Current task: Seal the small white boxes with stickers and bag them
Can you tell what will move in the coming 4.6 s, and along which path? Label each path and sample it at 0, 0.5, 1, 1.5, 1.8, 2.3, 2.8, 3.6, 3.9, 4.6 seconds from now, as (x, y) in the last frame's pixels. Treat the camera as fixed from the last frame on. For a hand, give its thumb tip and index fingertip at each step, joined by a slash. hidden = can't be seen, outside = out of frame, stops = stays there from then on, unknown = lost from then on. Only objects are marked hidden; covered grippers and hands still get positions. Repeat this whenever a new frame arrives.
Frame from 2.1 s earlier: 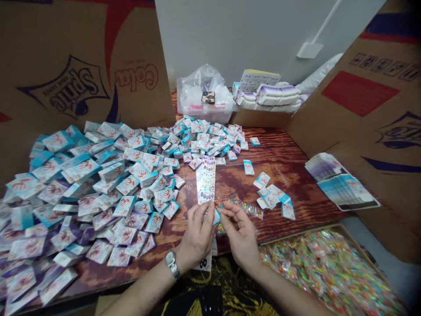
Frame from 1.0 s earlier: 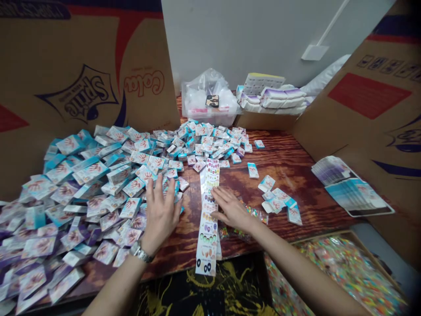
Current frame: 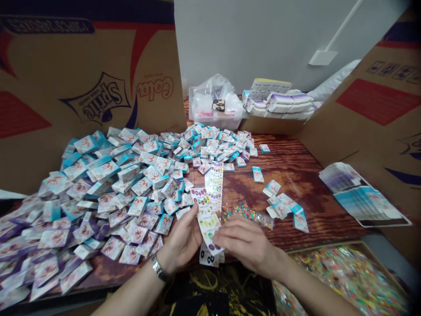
colorful nail sticker strip: (207, 219) (221, 224) (216, 223) (217, 226) (221, 219) (222, 220) (246, 230) (271, 189) (276, 203) (277, 227)
small white and blue box: (279, 207) (279, 207) (279, 207) (279, 207) (279, 207) (279, 207) (279, 207) (254, 202) (245, 200) (249, 210)
small white and blue box: hidden hidden hidden hidden hidden hidden (282, 211) (252, 194) (240, 199) hidden
small white and blue box: (287, 202) (287, 202) (287, 202) (287, 202) (287, 202) (287, 202) (287, 202) (256, 187) (238, 184) (238, 184)
small white and blue box: (272, 189) (272, 189) (272, 189) (272, 189) (272, 189) (272, 189) (272, 189) (258, 176) stops
left hand: (201, 203)/(216, 208) (225, 234)/(226, 231) (220, 228)/(222, 214) (216, 233)/(221, 213) (219, 228)/(225, 227) (217, 222)/(222, 220) (240, 229)/(236, 215) (263, 242)/(266, 223) (250, 214)/(252, 213) (245, 203)/(251, 204)
right hand: (225, 247)/(210, 242) (233, 206)/(224, 201) (242, 215)/(233, 210) (245, 220)/(236, 215) (244, 218)/(237, 211) (231, 237)/(221, 231) (240, 235)/(234, 231) (262, 190)/(260, 192) (274, 204)/(270, 207) (276, 230)/(278, 228)

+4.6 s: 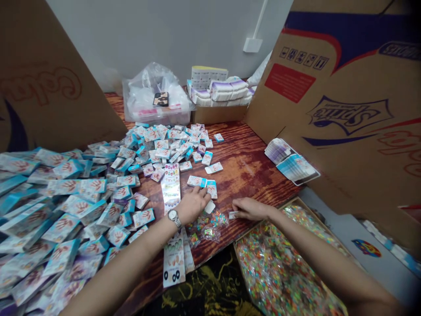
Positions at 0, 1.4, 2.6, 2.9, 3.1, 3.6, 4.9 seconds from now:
small white and blue box: (209, 206) (179, 226) (177, 225) (177, 226) (177, 225) (172, 227) (164, 226)
left hand: (202, 201)/(209, 199) (182, 234)/(180, 222) (173, 236)/(170, 213) (173, 233)/(168, 211) (174, 231)/(164, 209) (170, 236)/(158, 212) (158, 233)/(152, 208)
right hand: (236, 215)/(236, 213) (186, 226)/(181, 223) (176, 226)/(178, 220) (178, 226)/(172, 223) (181, 231)/(174, 216) (176, 234)/(170, 223) (172, 232)/(162, 217)

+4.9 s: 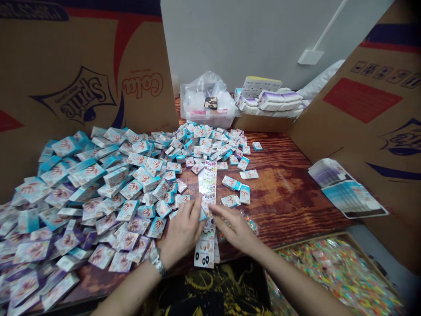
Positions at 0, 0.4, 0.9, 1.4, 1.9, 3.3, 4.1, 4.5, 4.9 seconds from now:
small white and blue box: (201, 213) (183, 197) (183, 201) stops
colorful nail sticker strip: (208, 211) (208, 211) (207, 213) (206, 228) (208, 217) (251, 221) (261, 216) (253, 222) (249, 213)
small white and blue box: (231, 201) (231, 201) (231, 201) (231, 201) (231, 201) (239, 196) (233, 205) (231, 209) (229, 218)
left hand: (201, 217)/(201, 193) (190, 207)/(190, 192) (211, 228)/(217, 235) (205, 209)/(209, 209) (214, 228)/(214, 214) (231, 199)/(238, 192) (227, 215)/(231, 199) (225, 218)/(230, 198) (222, 226)/(229, 209)
right hand: (215, 218)/(208, 203) (209, 212)/(206, 192) (212, 204)/(210, 204) (227, 251)/(218, 251) (222, 229)/(210, 222) (252, 223)/(251, 215) (261, 217)/(259, 218) (253, 222)/(255, 221) (253, 214)/(248, 212)

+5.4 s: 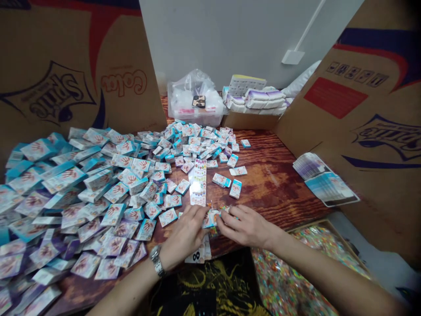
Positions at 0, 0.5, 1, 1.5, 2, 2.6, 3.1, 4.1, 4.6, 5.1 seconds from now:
small white and blue box: (210, 219) (208, 217) (210, 213) (211, 209) (208, 212) (207, 211) (163, 186) hidden hidden hidden
colorful nail sticker strip: (198, 195) (198, 195) (198, 195) (198, 195) (198, 195) (198, 195) (198, 195) (197, 210) (206, 222) (198, 218)
left hand: (204, 228)/(213, 212) (203, 225)/(212, 207) (202, 224)/(213, 203) (206, 223)/(216, 207) (202, 222)/(206, 200) (204, 221)/(204, 197) (174, 198)/(175, 180) (186, 210)/(205, 224) (199, 218)/(206, 223) (205, 239)/(207, 221)
right hand: (224, 225)/(219, 223) (222, 222)/(214, 217) (216, 216)/(214, 214) (217, 214)/(215, 204) (212, 211)/(211, 208) (212, 224)/(209, 206) (199, 206)/(196, 186) (212, 220)/(203, 218) (216, 210)/(212, 213) (209, 234)/(197, 229)

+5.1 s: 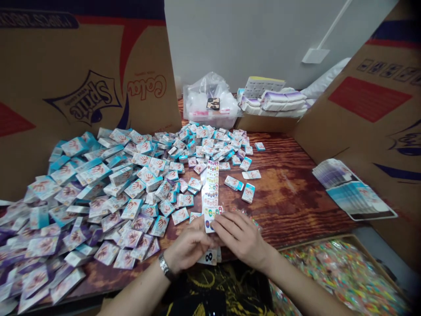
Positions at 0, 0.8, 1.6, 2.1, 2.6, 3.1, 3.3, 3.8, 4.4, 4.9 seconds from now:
colorful nail sticker strip: (212, 219) (268, 208) (265, 228) (247, 216) (232, 217) (225, 216) hidden hidden hidden hidden
small white and blue box: (234, 183) (241, 183) (239, 185) (233, 221) (224, 225) (223, 217) (221, 214) (223, 212) stops
left hand: (220, 241)/(222, 223) (242, 191)/(246, 188) (240, 190)/(237, 187) (240, 238)/(235, 213) (221, 238)/(232, 220) (216, 226)/(224, 200) (217, 225)/(223, 202) (220, 222)/(223, 201) (222, 220)/(227, 199) (222, 224)/(230, 211)
right hand: (223, 236)/(211, 230) (272, 209)/(270, 213) (266, 228)/(270, 230) (255, 218)/(247, 213) (239, 229)/(232, 229) (235, 216)/(230, 212) (234, 221)/(226, 215) (231, 213)/(226, 210) (235, 217)/(229, 210) (231, 216)/(227, 209)

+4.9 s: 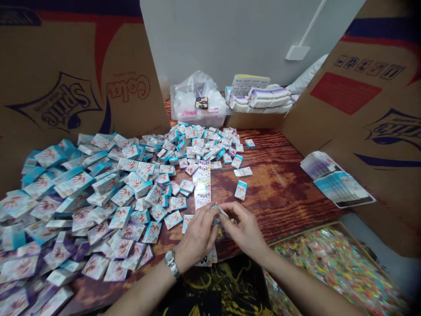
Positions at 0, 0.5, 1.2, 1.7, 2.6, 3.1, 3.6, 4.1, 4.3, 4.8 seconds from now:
small white and blue box: (216, 213) (215, 213) (211, 214) (173, 190) hidden hidden hidden hidden hidden hidden
colorful nail sticker strip: (203, 193) (203, 193) (203, 193) (203, 193) (201, 209) (202, 208) (202, 198) (201, 226) (210, 220) (204, 218)
left hand: (214, 225)/(221, 211) (213, 223)/(214, 200) (208, 222)/(207, 199) (183, 201)/(182, 184) (204, 229)/(207, 215) (205, 229)/(207, 214) (200, 216)/(206, 217) (200, 207)/(209, 212) (217, 241)/(216, 228) (210, 226)/(215, 216)
right hand: (221, 216)/(218, 209) (219, 212)/(215, 211) (218, 220)/(212, 208) (206, 206)/(203, 187) (206, 201)/(204, 202) (205, 203)/(203, 202) (225, 186)/(220, 186) (222, 232)/(214, 233) (223, 196)/(221, 199) (214, 233)/(202, 228)

